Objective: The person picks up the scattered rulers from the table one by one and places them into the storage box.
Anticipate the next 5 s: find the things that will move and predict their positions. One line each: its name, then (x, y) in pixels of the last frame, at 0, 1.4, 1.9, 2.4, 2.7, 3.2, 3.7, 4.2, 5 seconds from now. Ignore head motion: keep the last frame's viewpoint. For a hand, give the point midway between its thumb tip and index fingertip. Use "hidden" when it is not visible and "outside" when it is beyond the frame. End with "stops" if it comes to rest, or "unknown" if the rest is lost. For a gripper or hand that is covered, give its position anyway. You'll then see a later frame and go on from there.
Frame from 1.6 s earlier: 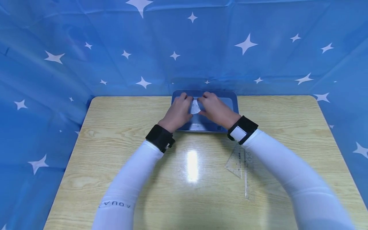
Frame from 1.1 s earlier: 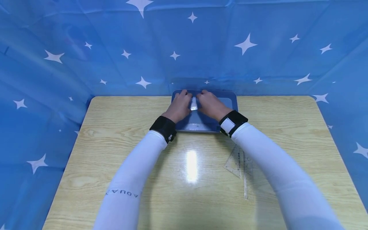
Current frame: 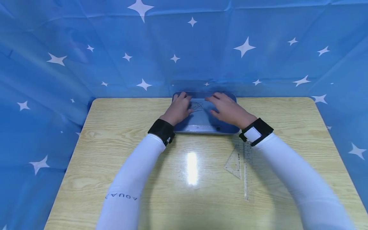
long clear triangular ruler: (234, 164) (233, 166) (224, 166) (210, 162) (204, 158) (202, 154) (200, 153) stops
left hand: (192, 105) (202, 137) (203, 149) (200, 152) (200, 156) (196, 157) (193, 156) stops
right hand: (206, 107) (232, 152) (225, 156) (216, 154) (211, 153) (209, 152) stops

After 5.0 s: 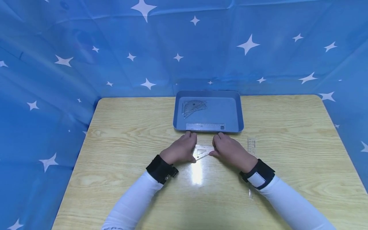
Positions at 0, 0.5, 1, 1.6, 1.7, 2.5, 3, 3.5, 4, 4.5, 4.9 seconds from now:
long clear triangular ruler: (202, 152) (202, 152) (201, 144) (201, 124) (200, 122) (198, 105) (198, 104) (197, 104) (197, 104) stops
left hand: (195, 153) (197, 146) (195, 137) (197, 125) (196, 123) (194, 107) (194, 106) (193, 107) (192, 105) (189, 99) (188, 100)
right hand: (212, 150) (212, 151) (211, 141) (210, 124) (208, 122) (204, 105) (204, 104) (204, 103) (203, 104) (212, 96) (220, 99)

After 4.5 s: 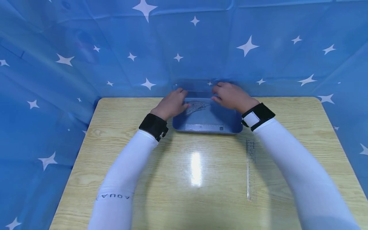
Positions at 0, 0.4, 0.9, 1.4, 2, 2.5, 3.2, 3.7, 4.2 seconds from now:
clear straight ruler: (251, 169) (251, 169) (251, 169) (251, 169) (251, 169) (252, 171) (241, 167) (229, 157) (224, 155)
left hand: (189, 100) (187, 101) (187, 113) (198, 131) (222, 161) (245, 183) (236, 184) (221, 170) (214, 164)
right hand: (211, 98) (220, 101) (227, 111) (241, 124) (243, 143) (244, 148) (244, 151) (243, 150) (240, 151)

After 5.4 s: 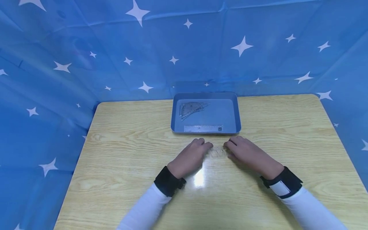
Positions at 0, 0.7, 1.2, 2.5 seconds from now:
clear straight ruler: (216, 152) (212, 125) (207, 116) (205, 120)
left hand: (207, 147) (201, 124) (195, 117) (190, 119)
right hand: (225, 149) (224, 126) (222, 115) (221, 119)

